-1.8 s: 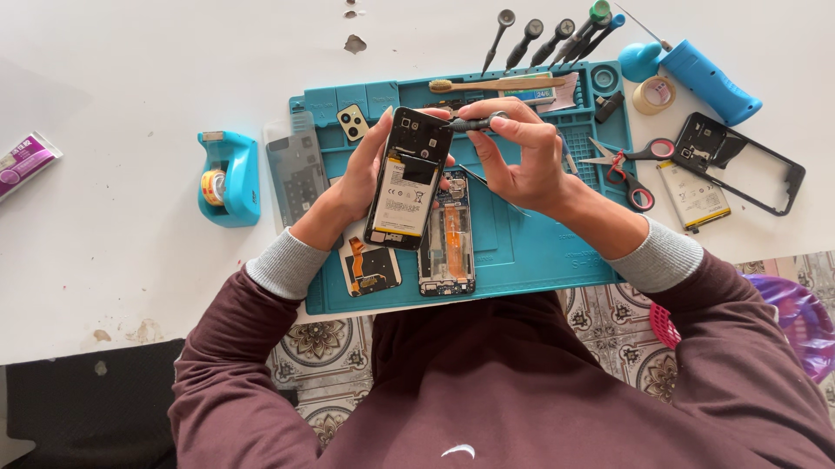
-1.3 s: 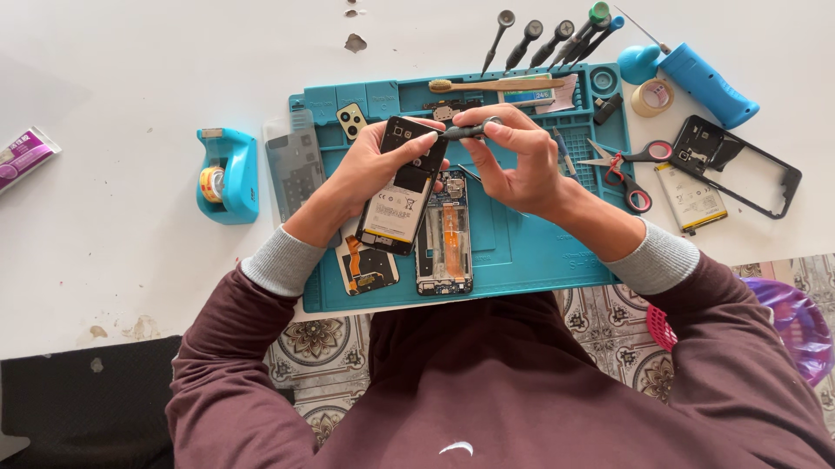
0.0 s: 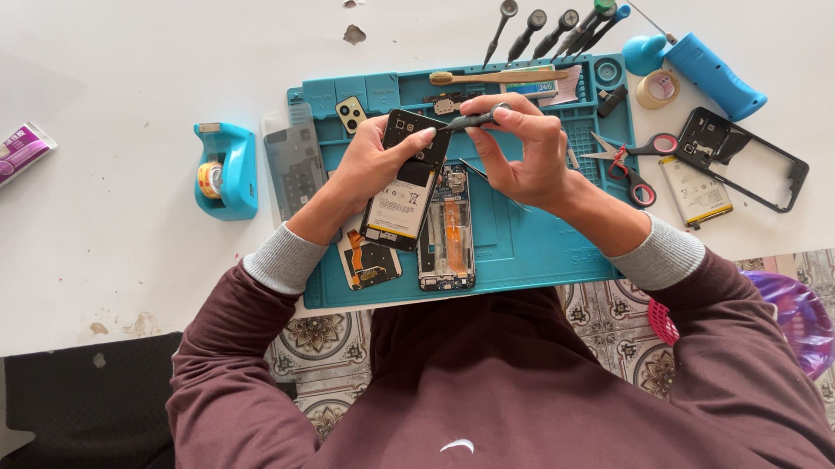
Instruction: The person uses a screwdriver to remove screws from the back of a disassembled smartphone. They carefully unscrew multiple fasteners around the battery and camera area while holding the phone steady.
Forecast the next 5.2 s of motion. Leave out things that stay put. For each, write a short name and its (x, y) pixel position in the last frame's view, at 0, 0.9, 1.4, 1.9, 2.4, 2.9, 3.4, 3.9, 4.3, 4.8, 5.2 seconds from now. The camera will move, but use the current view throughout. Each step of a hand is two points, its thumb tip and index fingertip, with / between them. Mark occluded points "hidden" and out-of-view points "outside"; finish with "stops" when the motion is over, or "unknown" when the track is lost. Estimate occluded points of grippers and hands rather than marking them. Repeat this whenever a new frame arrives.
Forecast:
opened black smartphone with exposed battery: (406, 180) (408, 181) (408, 184) (409, 186) (409, 186) (408, 185) (407, 186) (426, 172) (424, 162) (401, 166) (390, 163)
left hand: (429, 134)/(425, 142) (430, 134)/(426, 143) (433, 138)/(427, 144) (432, 138)/(427, 148) (432, 140)/(427, 148) (432, 139)/(427, 146) (424, 133)/(426, 143) (399, 114)/(434, 132) (422, 134)/(423, 77) (393, 113)/(427, 85) (375, 95)/(430, 90)

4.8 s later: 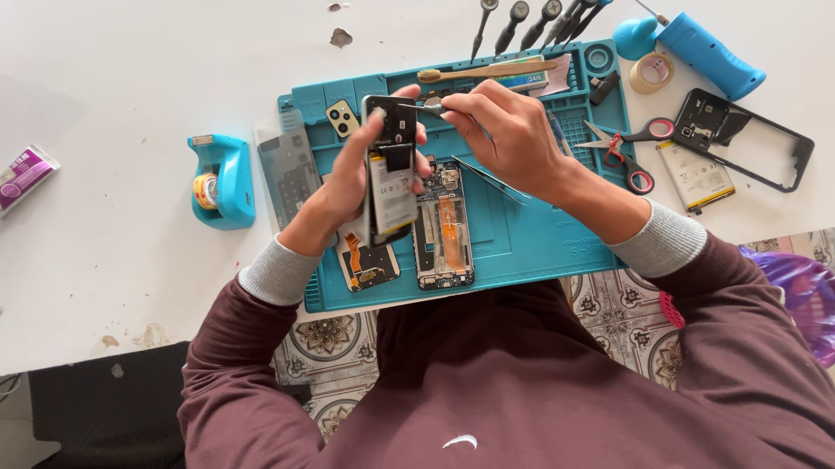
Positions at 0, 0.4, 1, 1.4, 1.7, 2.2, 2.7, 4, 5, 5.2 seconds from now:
opened black smartphone with exposed battery: (390, 168) (380, 166) (381, 166) (381, 170) (381, 171) (381, 174) (397, 182) (423, 194) (424, 205) (422, 201)
dark gray precision screwdriver: (454, 113) (455, 116) (455, 117) (454, 123) (459, 124) (461, 125) (474, 102) (455, 98) (467, 113) (462, 115)
left hand: (378, 117)/(412, 87) (359, 100)/(416, 92) (362, 103)/(419, 95) (368, 107)/(423, 103) (368, 106)/(425, 107) (371, 106)/(426, 110) (369, 105)/(443, 106) (387, 125)/(440, 117) (371, 125)/(457, 130) (368, 123)/(451, 124)
right hand: (447, 120)/(447, 102) (443, 124)/(450, 105) (442, 128)/(447, 109) (442, 137)/(448, 111) (441, 135)/(450, 115) (445, 134)/(455, 117) (460, 111)/(468, 89) (453, 114)/(460, 74) (453, 143)/(468, 91) (463, 127)/(470, 93)

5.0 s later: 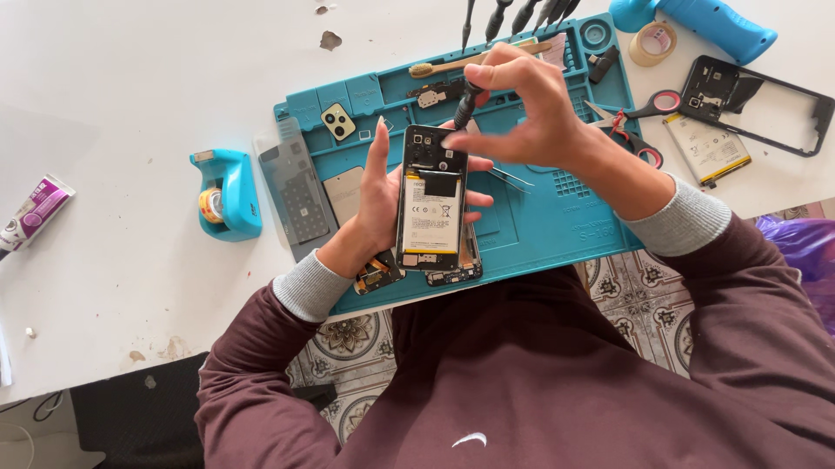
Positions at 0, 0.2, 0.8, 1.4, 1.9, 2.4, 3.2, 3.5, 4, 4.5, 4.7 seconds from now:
opened black smartphone with exposed battery: (432, 198) (430, 195) (428, 216) (425, 239) (428, 237) (427, 237) (426, 201) stops
dark gray precision screwdriver: (467, 103) (462, 105) (492, 70) (449, 97) (422, 130) (421, 126) (475, 70) (473, 77) stops
left hand: (372, 123)/(460, 120) (370, 122)/(453, 115) (417, 154)/(486, 151) (447, 210)/(496, 204) (449, 206)/(495, 203) (449, 205)/(495, 202) (393, 122)/(478, 133) (383, 123)/(474, 131) stops
right hand: (456, 134)/(467, 80) (464, 117)/(468, 82) (479, 73)/(517, 35) (443, 113)/(445, 76) (425, 146)/(427, 114) (425, 141)/(425, 110) (478, 81)/(515, 27) (472, 89)/(501, 35) (470, 88)/(496, 36) (468, 99)/(487, 42) (469, 97)/(490, 38)

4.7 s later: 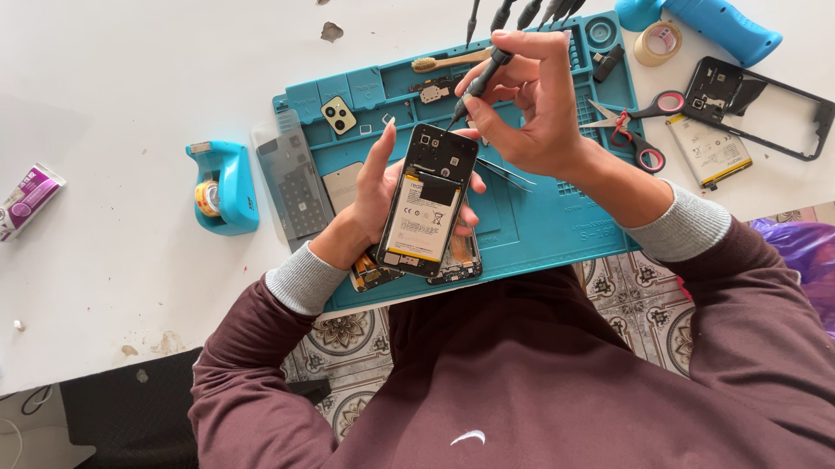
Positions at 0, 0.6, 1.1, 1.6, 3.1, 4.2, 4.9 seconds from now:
opened black smartphone with exposed battery: (428, 201) (431, 204) (433, 215) (439, 217) stops
dark gray precision screwdriver: (476, 87) (477, 94) (478, 104) (479, 109) (489, 105) (487, 99) (490, 96)
left hand: (385, 123)/(475, 131) (392, 126)/(479, 134) (437, 154)/(485, 150) (444, 155)/(479, 160) (455, 163)/(482, 169) (453, 161)/(479, 165) (450, 158)/(471, 170)
right hand: (473, 103)/(497, 47) (475, 108)/(500, 54) (475, 119)/(498, 63) (475, 122)/(495, 68) (488, 115)/(510, 64) (486, 110)/(509, 61) (485, 107)/(512, 52)

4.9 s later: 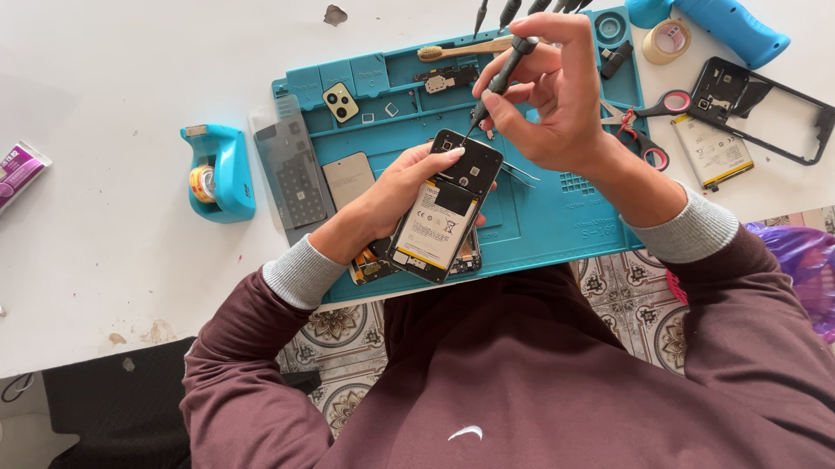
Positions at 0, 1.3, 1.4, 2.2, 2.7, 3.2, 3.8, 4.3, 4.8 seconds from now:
opened black smartphone with exposed battery: (445, 206) (445, 206) (445, 206) (447, 209) (447, 208) (450, 210) (457, 215) stops
dark gray precision screwdriver: (497, 85) (495, 86) (495, 86) (495, 93) (477, 112) (471, 119) (474, 110) (469, 114) (468, 112)
left hand: (454, 149)/(474, 162) (449, 141)/(474, 159) (450, 141)/(473, 158) (456, 148)/(481, 150) (440, 139)/(482, 157) (460, 151)/(476, 145) (474, 184)/(475, 158) (473, 181)/(476, 153) (440, 142)/(486, 159)
right hand: (492, 96)/(522, 39) (491, 95)/(515, 41) (490, 96)/(514, 42) (489, 107)/(512, 53) (473, 124)/(472, 81) (470, 136)/(458, 105) (478, 126)/(462, 81) (471, 134)/(457, 95) (468, 134)/(458, 92)

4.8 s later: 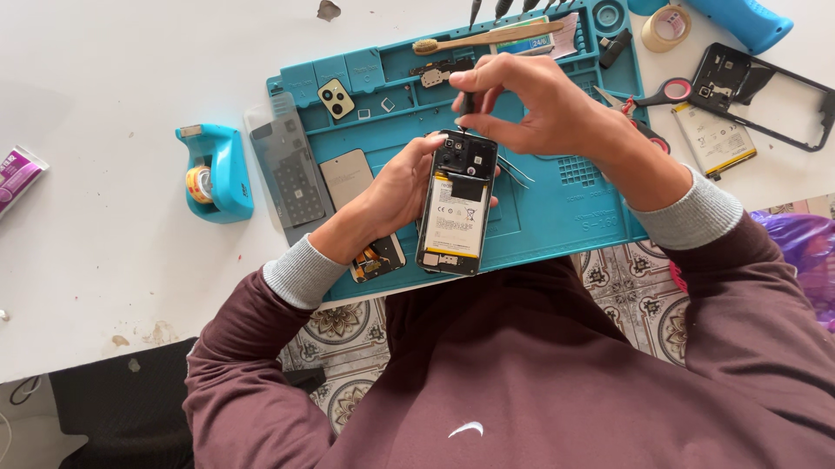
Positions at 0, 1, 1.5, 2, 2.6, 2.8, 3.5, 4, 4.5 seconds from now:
opened black smartphone with exposed battery: (457, 203) (456, 207) (457, 207) (455, 208) (454, 202) (453, 203) (454, 202) (429, 150) (385, 117)
dark gray precision screwdriver: (466, 103) (451, 88) (448, 87) (447, 87) (495, 61) (483, 75) (478, 83) (510, 64) (472, 92)
left hand: (438, 134)/(485, 151) (462, 155)/(479, 156) (456, 148)/(480, 151) (448, 144)/(479, 158) (427, 123)/(485, 147) (420, 121)/(483, 145) (421, 120)/(484, 145) (362, 94)/(438, 88) (312, 78)/(366, 42)
right hand: (467, 126)/(455, 82) (460, 95)/(475, 59) (456, 95)/(469, 66) (455, 95)/(469, 62) (494, 60)/(508, 22) (484, 80)/(510, 19) (476, 90)/(499, 38) (523, 42)/outside (470, 105)/(487, 52)

